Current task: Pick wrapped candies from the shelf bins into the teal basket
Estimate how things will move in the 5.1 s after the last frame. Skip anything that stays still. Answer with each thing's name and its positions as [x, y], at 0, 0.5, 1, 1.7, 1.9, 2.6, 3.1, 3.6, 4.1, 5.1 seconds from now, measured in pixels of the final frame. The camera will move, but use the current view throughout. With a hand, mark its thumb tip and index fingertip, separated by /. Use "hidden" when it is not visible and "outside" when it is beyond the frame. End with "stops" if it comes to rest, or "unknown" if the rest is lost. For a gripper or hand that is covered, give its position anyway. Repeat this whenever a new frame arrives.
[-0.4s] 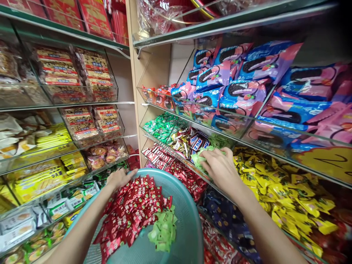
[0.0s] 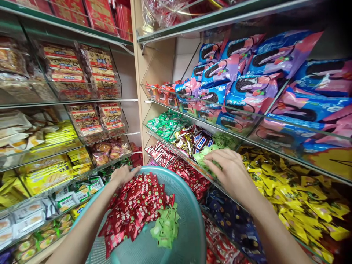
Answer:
teal plastic basket: [144, 223] [148, 224] [146, 223] [148, 226] [150, 226] [149, 228] [150, 224] [149, 223] [150, 224] [150, 226]
right hand: [206, 161]/[205, 164] [176, 208]/[179, 211] [176, 211]/[177, 215] [210, 152]/[203, 152] [210, 154]/[204, 153] [206, 164]/[202, 162] [190, 206]/[185, 208] [200, 153]/[196, 153] [197, 155]/[192, 157] [191, 181]/[191, 189]

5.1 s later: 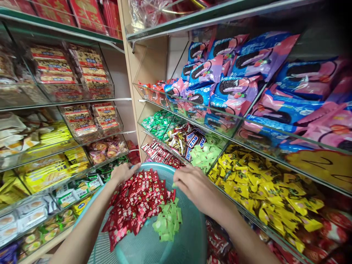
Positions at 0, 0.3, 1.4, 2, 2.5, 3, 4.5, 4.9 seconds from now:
teal plastic basket: [145, 220] [145, 220] [150, 208] [149, 208] [147, 212] [148, 213] [148, 216] [147, 218]
light green wrapped candy: [174, 186] [170, 200] hidden hidden hidden hidden hidden hidden
light green wrapped candy: hidden hidden hidden [187, 159] [174, 209] hidden hidden hidden
light green wrapped candy: hidden hidden hidden hidden hidden hidden [177, 181] [173, 207]
right hand: [179, 179]/[178, 187] [173, 197]/[171, 199] [201, 147]/[195, 148] [193, 157]/[190, 163] [178, 205]/[175, 209] [196, 150]/[192, 152] [181, 175]/[180, 182] [177, 203]/[176, 208]

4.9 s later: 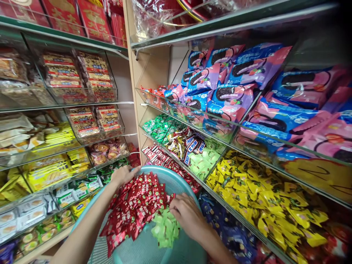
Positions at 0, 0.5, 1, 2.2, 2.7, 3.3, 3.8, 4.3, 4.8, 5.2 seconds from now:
light green wrapped candy: hidden hidden hidden [167, 199] [171, 206] hidden hidden hidden hidden hidden
light green wrapped candy: hidden hidden hidden hidden hidden hidden [191, 157] [185, 166] [171, 203] hidden
right hand: [174, 208]/[172, 213] [174, 201]/[170, 198] [198, 163]/[199, 163] [171, 193]/[169, 198] [174, 203]/[172, 206] [194, 156]/[192, 154] [197, 155]/[193, 153] [186, 168]/[180, 162] [176, 205]/[173, 203] [193, 163]/[190, 163]

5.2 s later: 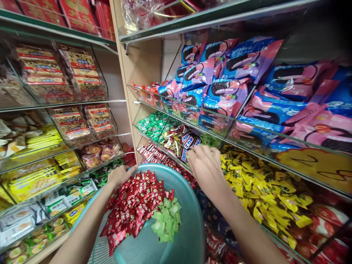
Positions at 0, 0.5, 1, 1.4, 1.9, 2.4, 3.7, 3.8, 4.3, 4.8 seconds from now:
light green wrapped candy: hidden hidden [194, 163] [167, 204] hidden hidden hidden hidden hidden hidden
light green wrapped candy: hidden hidden hidden hidden hidden hidden [174, 182] [167, 199] [167, 203] hidden
right hand: [191, 160]/[187, 160] [195, 161]/[193, 162] [190, 158]/[188, 163] [168, 198]/[167, 203] [171, 197]/[170, 199] [194, 160]/[186, 156] [181, 183]/[171, 179] [173, 199]/[165, 198] [171, 208]/[169, 202] [166, 210]/[165, 199]

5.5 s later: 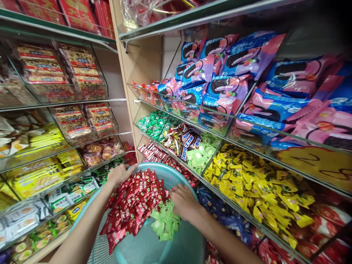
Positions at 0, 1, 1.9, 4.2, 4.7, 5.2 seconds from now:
light green wrapped candy: hidden [190, 155] [171, 194] hidden hidden hidden
light green wrapped candy: hidden hidden hidden [193, 153] [176, 201] hidden
left hand: [137, 166]/[131, 170] [137, 164]/[131, 169] [136, 165]/[130, 171] [194, 157]/[189, 153] [174, 206]/[171, 203] unknown
right hand: [174, 205]/[172, 200] [197, 154]/[196, 149] [175, 194]/[169, 194] [156, 169]/[157, 165] [155, 169]/[161, 165] [153, 171]/[159, 167]

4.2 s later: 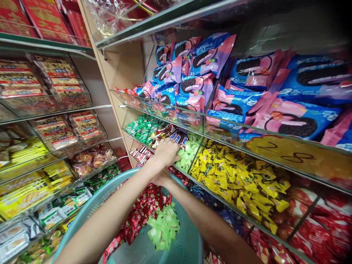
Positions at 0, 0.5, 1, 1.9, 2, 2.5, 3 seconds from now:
teal plastic basket: [137, 224] [136, 225] [137, 228] [139, 224] [139, 224] [135, 226] [132, 228]
light green wrapped candy: [180, 153] [165, 203] hidden hidden hidden hidden hidden
left hand: [181, 157]/[176, 154] [163, 208]/[160, 205] unknown
right hand: [146, 173]/[148, 168] [145, 173]/[152, 168] [144, 175]/[151, 170] [161, 155]/[159, 158] [171, 151]/[170, 153] [178, 163]/[182, 159] [176, 159]/[179, 159]

